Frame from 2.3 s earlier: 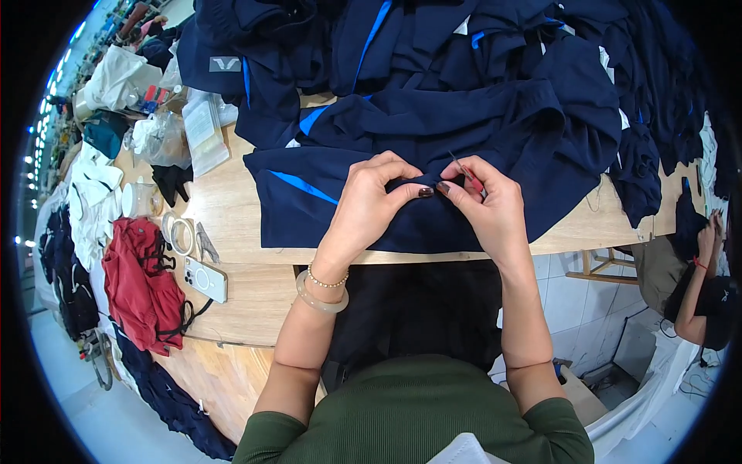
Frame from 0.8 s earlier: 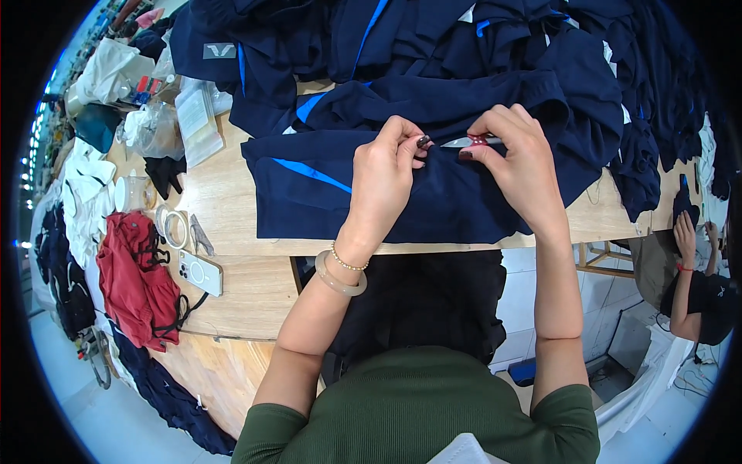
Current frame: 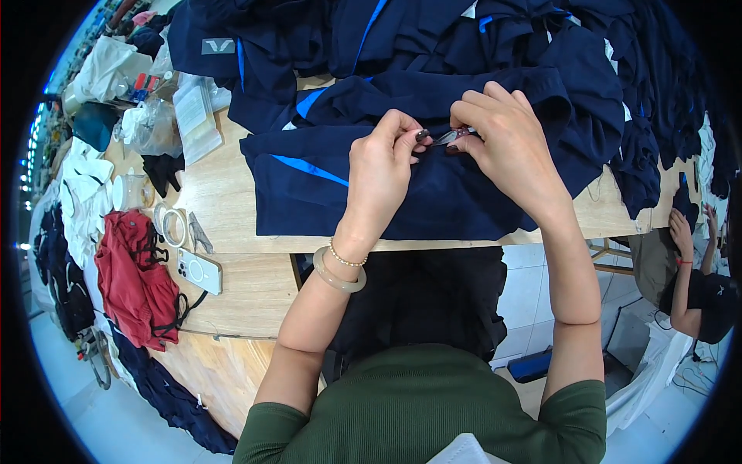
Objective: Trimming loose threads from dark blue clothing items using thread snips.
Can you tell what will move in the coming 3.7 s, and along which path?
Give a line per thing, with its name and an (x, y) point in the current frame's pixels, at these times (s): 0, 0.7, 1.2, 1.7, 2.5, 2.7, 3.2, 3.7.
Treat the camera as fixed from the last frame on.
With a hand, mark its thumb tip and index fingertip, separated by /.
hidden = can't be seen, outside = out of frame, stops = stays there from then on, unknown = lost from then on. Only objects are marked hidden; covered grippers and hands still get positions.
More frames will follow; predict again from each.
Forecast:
red-handled thread snips: (454, 135) (482, 132) (483, 130) hidden hidden hidden (502, 397) (540, 335)
navy pants with blue stripes: (446, 157) (440, 157) (440, 151) (427, 152) stops
left hand: (413, 127)/(418, 132) (403, 172)/(402, 168) (273, 184)/(274, 181) (259, 174)/(268, 181) (270, 214)/(267, 211) (272, 181)/(265, 172) (275, 217)/(275, 219) (270, 192)/(263, 187)
right hand: (463, 136)/(465, 126) (489, 122)/(477, 135) (489, 123)/(474, 137) (679, 359)/(670, 358) (674, 372)/(669, 373) (687, 370)/(677, 369) (469, 454)/(430, 452) (435, 356)/(430, 338)

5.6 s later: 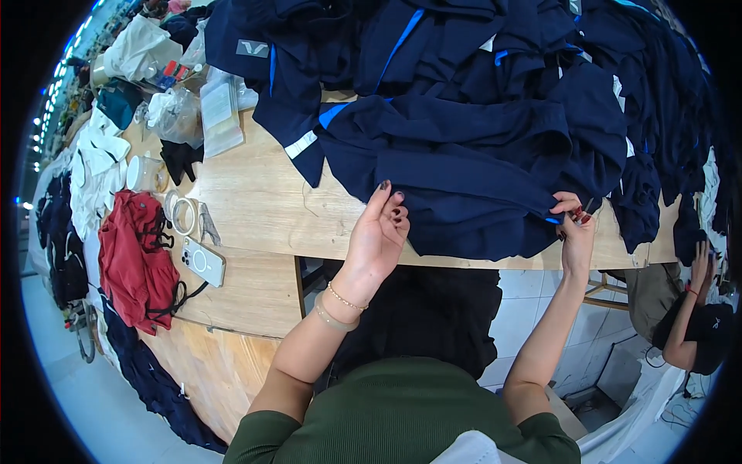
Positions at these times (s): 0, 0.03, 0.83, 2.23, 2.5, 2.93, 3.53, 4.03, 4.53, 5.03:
red-handled thread snips: (579, 213) (578, 213) (511, 215) (490, 200) (484, 200) (513, 184) (518, 190) (477, 219) (527, 193) (503, 178)
left hand: (383, 187)/(391, 185) (383, 185)/(390, 185) (385, 191)/(390, 167) (401, 187)/(406, 174) (405, 188)/(407, 174) (408, 187)/(412, 175) (412, 184)/(418, 172) (406, 183)/(411, 170) (408, 182)/(413, 169) (408, 175)/(418, 172)
right hand: (560, 215)/(556, 213) (560, 215)/(555, 212) (487, 195)/(491, 188) (474, 214)/(505, 206) (468, 214)/(499, 204) (474, 203)/(508, 180) (502, 172)/(505, 170) (466, 231)/(467, 244) (516, 201)/(505, 185) (506, 191)/(508, 157)

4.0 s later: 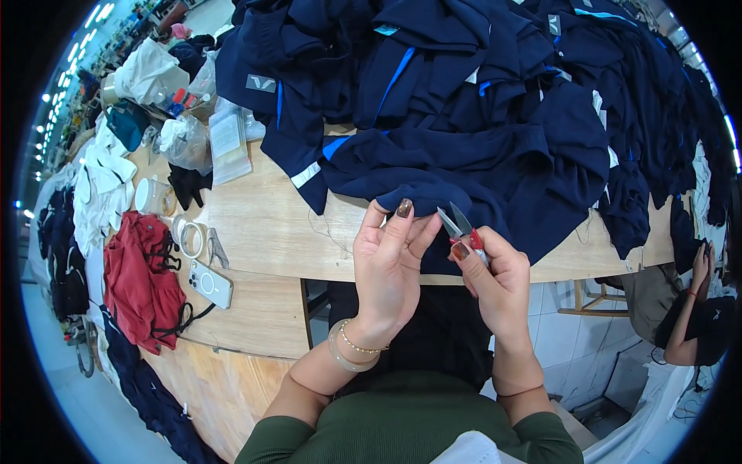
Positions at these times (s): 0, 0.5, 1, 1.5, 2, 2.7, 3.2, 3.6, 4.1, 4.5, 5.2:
red-handled thread snips: (466, 235) (508, 208) (486, 197) (478, 201) (465, 221) (488, 179) (502, 216) (497, 193) (481, 234) (468, 225) (469, 221)
left hand: (402, 207)/(406, 196) (403, 206)/(407, 195) (403, 200)/(412, 197) (403, 201)/(412, 198) (401, 213)/(410, 196) (413, 219)/(425, 221) (403, 211)/(421, 203) (415, 211)/(427, 200) (429, 215)/(433, 194) (431, 218)/(435, 196) (434, 220)/(436, 197)
right hand: (456, 247)/(458, 258) (498, 216)/(489, 204) (490, 209)/(489, 178) (482, 213)/(479, 181) (449, 219)/(458, 197) (462, 188)/(455, 201) (462, 212)/(472, 191) (463, 201)/(462, 193) (470, 241)/(481, 235) (456, 233)/(469, 227) (460, 225)/(472, 217)

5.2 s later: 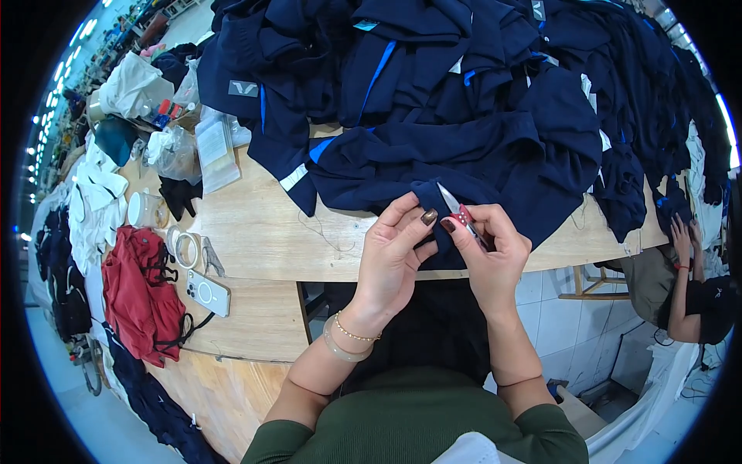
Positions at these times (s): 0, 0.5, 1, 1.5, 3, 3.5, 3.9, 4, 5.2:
red-handled thread snips: (460, 215) (476, 204) (474, 200) (533, 231) (587, 135) hidden hidden hidden (576, 185)
navy pants with blue stripes: (448, 176) (445, 178) (448, 180) (444, 183) (493, 190) (633, 163) (699, 153) (694, 157) hidden
navy pants with white trim: (562, 101) (562, 101) (562, 101) (562, 101) (562, 101) (562, 101) (562, 101) (562, 101) (527, 162)
left hand: (424, 216)/(425, 192) (414, 207)/(426, 200) (417, 210)/(430, 206) (430, 249)/(442, 227) (175, 443)/(126, 410) unknown
right hand: (451, 220)/(463, 210) (476, 215)/(480, 183) (474, 208)/(471, 185) (504, 235)/(499, 231) (561, 130)/(556, 131) unknown

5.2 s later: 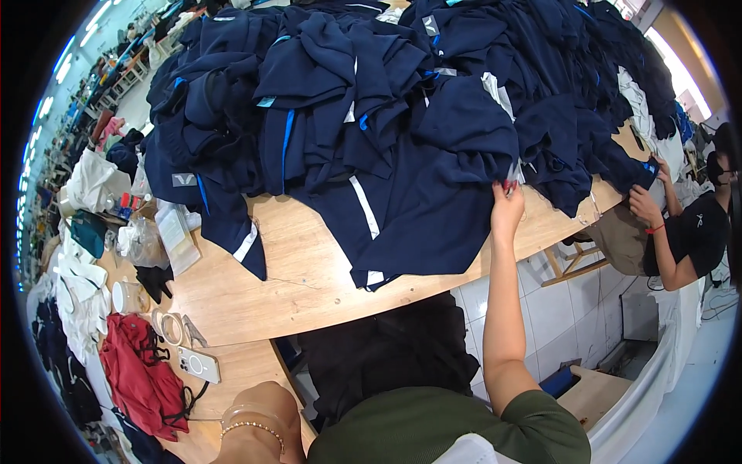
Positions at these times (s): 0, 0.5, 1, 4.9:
red-handled thread snips: (510, 183) (332, 205) hidden (452, 178)
navy pants with white trim: (446, 180) (376, 149) (346, 233) (389, 203)
right hand: (498, 180)/(501, 179) (321, 219)/(317, 211) (415, 205)/(405, 199) (443, 173)/(442, 158)

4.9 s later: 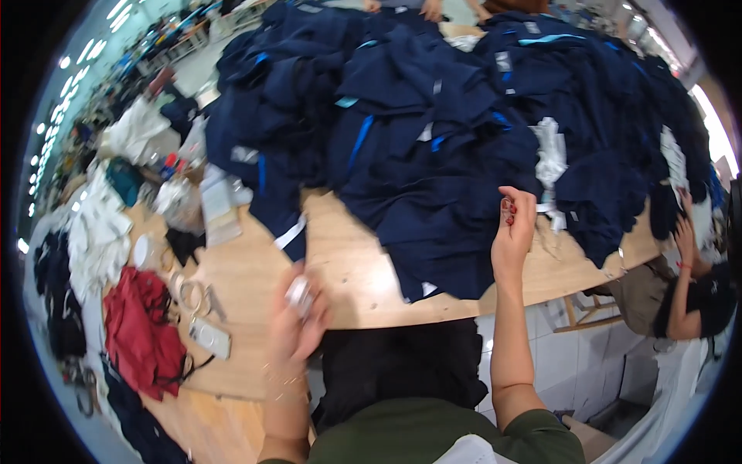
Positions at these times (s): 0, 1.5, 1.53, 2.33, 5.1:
red-handled thread snips: (508, 211) (344, 253) stops
white earbud: (299, 295) (384, 272) (384, 272) (384, 279) (385, 272)
left hand: (291, 300)/(297, 268) (374, 285)/(366, 271) (373, 285)/(365, 270) (380, 292)/(370, 274) (180, 347)/(177, 306)
right hand: (500, 205)/(502, 191) (385, 257)/(379, 255) (387, 259)/(381, 250) (393, 286)/(382, 270) (391, 271)/(389, 271)

